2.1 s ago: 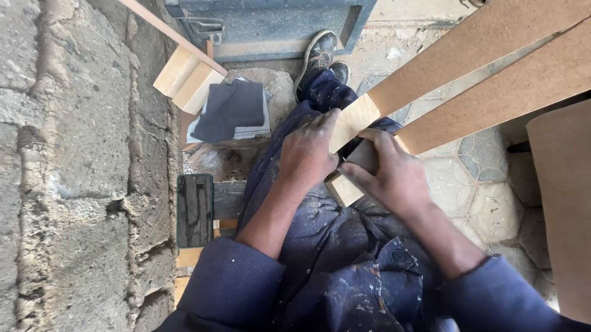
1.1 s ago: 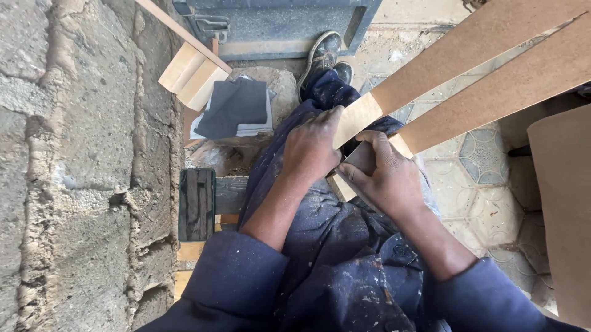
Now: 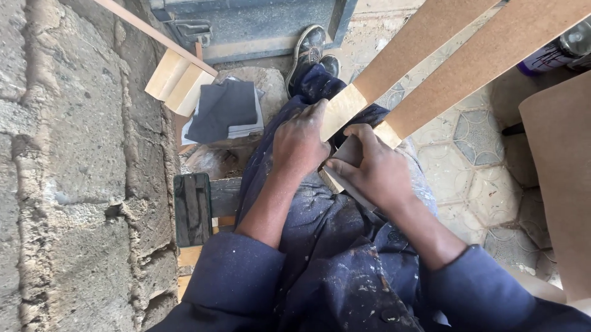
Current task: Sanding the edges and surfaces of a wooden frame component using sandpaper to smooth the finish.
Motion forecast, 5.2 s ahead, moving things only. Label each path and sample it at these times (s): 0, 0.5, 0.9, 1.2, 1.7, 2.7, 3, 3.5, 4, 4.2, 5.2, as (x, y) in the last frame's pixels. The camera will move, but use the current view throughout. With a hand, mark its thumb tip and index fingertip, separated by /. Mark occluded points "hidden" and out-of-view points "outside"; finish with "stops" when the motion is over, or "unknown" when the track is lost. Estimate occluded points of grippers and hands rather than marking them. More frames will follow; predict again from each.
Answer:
forked wooden board with block feet: (454, 74) (453, 68) (450, 65) (443, 65) (434, 65) (431, 65) (448, 70) (458, 60) (449, 57) (445, 57) (428, 63)
folded gray sandpaper piece: (348, 157) (364, 160) (368, 156) (363, 155) (368, 154) (368, 148) (366, 156) (374, 150) (341, 188) (370, 158) (375, 157)
right hand: (332, 165)/(349, 134) (351, 171)/(362, 139) (352, 165)/(370, 133) (348, 163)/(368, 127) (351, 161)/(379, 131) (347, 156)/(377, 125) (348, 163)/(378, 126) (355, 158)/(375, 143) (335, 215)/(336, 185) (357, 182)/(367, 156) (360, 183)/(369, 162)

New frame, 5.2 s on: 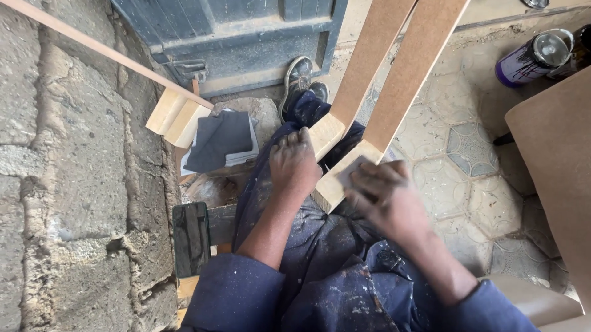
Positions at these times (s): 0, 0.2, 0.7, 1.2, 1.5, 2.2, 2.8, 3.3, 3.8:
folded gray sandpaper piece: (356, 175) (331, 199) (357, 172) (352, 151) (350, 150) (352, 154) (352, 169) (348, 154) (357, 154)
left hand: (313, 160)/(301, 133) (329, 164)/(303, 131) (331, 162)/(302, 130) (330, 163)/(303, 133) (328, 163)/(305, 134) (329, 163)/(306, 134) (322, 159)/(304, 135) stops
right hand: (342, 200)/(351, 180) (325, 224)/(329, 202) (347, 190)/(356, 171) (346, 164)/(351, 150) (345, 158)/(347, 147) (347, 170)/(349, 150) (373, 189)/(351, 162) (370, 167)/(343, 146) (380, 171)/(354, 152)

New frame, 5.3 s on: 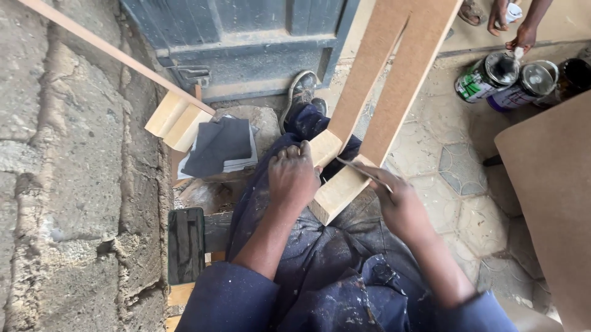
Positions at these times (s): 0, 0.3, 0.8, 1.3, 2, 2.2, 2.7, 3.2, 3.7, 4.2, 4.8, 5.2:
folded gray sandpaper piece: (358, 169) (353, 160) (366, 177) (340, 217) (383, 176) (396, 174) (354, 188) (365, 171) (368, 175) (355, 172) (347, 173) (336, 164)
right hand: (369, 180)/(356, 166) (357, 169)/(345, 155) (375, 190)/(361, 170) (366, 228)/(338, 208) (396, 192)/(395, 182) (403, 191)/(400, 173) (357, 213)/(352, 175) (366, 190)/(367, 166) (368, 197)/(372, 174) (352, 195)/(358, 170) (356, 191)/(348, 174) (342, 177)/(334, 156)

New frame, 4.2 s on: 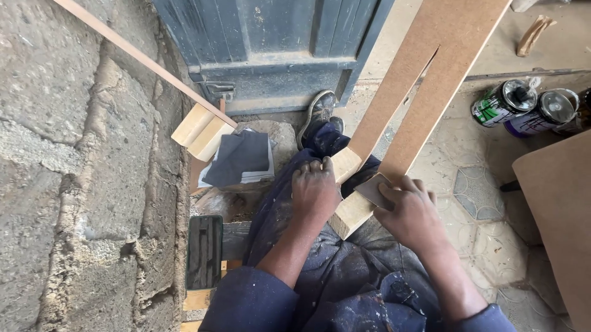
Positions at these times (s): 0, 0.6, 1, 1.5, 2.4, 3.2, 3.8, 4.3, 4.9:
forked wooden board with block feet: (424, 116) (425, 117) (423, 117) (416, 114) (413, 112) (409, 116) stops
folded gray sandpaper piece: (375, 190) (368, 190) (357, 180) (370, 189) (371, 189) (345, 215) (339, 218) (371, 195) (375, 184)
left hand: (336, 184)/(324, 161) (336, 185)/(326, 161) (335, 186)/(323, 161) (333, 185)/(322, 160) (332, 182)/(320, 159) (331, 181)/(319, 158) (328, 178)/(320, 165) (340, 167)/(320, 158) (342, 157)/(324, 168)
right hand: (371, 213)/(378, 188) (376, 209)/(369, 191) (363, 194)/(356, 173) (370, 201)/(369, 181) (382, 198)/(368, 179) (357, 237)/(346, 207) (354, 241)/(347, 204) (391, 205)/(374, 190) (386, 197)/(367, 186)

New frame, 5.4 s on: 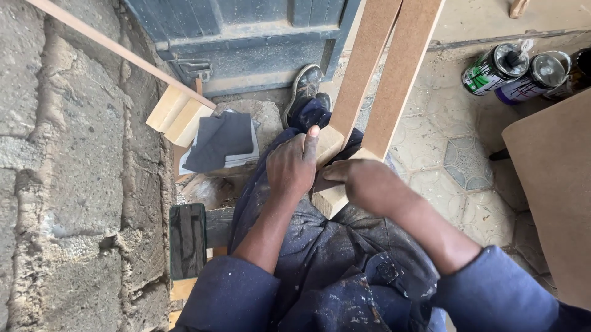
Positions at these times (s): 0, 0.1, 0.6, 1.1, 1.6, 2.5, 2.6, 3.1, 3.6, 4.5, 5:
forked wooden board with block feet: (394, 87) (397, 86) (392, 87) (396, 87) (394, 85) (390, 89) (390, 85) (390, 89) (388, 87) (408, 79) (508, 186)
folded gray sandpaper piece: (325, 180) (341, 164) (333, 164) (326, 178) (343, 165) (348, 174) (319, 208) (350, 175) (343, 175) (364, 175) (354, 206)
left hand: (311, 130)/(309, 154) (315, 132)/(310, 156) (316, 134)/(310, 156) (326, 138)/(311, 150) (326, 140)/(311, 150) (324, 137)/(309, 153) (323, 137)/(308, 152) (325, 139)/(309, 152) (325, 138)/(308, 149) (305, 164)/(298, 152) (335, 162)/(331, 133)
right hand: (350, 180)/(322, 174) (363, 164)/(339, 162) (350, 172)/(344, 172) (351, 183)/(326, 180) (357, 176)/(341, 166) (369, 194)/(351, 177) (348, 217)/(315, 200) (368, 196)/(349, 176) (361, 189)/(340, 175) (374, 190)/(363, 179) (361, 206)/(358, 172)

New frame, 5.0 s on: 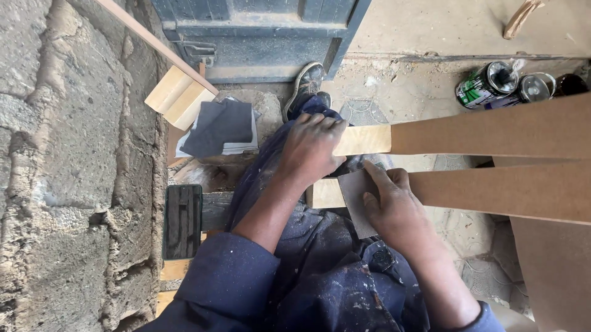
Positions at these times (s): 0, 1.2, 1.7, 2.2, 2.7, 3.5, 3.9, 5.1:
forked wooden board with block feet: (508, 189) (454, 108) (455, 102) (456, 101) (450, 103) (455, 100) (453, 97) (449, 104)
folded gray sandpaper piece: (359, 198) (350, 188) (359, 193) (364, 193) (345, 180) (351, 180) (356, 180) (334, 194)
left hand: (343, 155)/(342, 125) (319, 164)/(318, 146) (327, 175)/(321, 140) (324, 175)/(320, 140) (322, 175)/(318, 142) (324, 171)/(318, 142) (324, 170)/(319, 140) (325, 164)/(320, 141)
right hand: (367, 198)/(366, 166) (335, 182)/(351, 166) (340, 190)/(355, 172) (347, 192)/(361, 171) (332, 179)/(348, 158) (336, 183)/(352, 162) (339, 182)/(361, 158) (316, 190)/(332, 171)

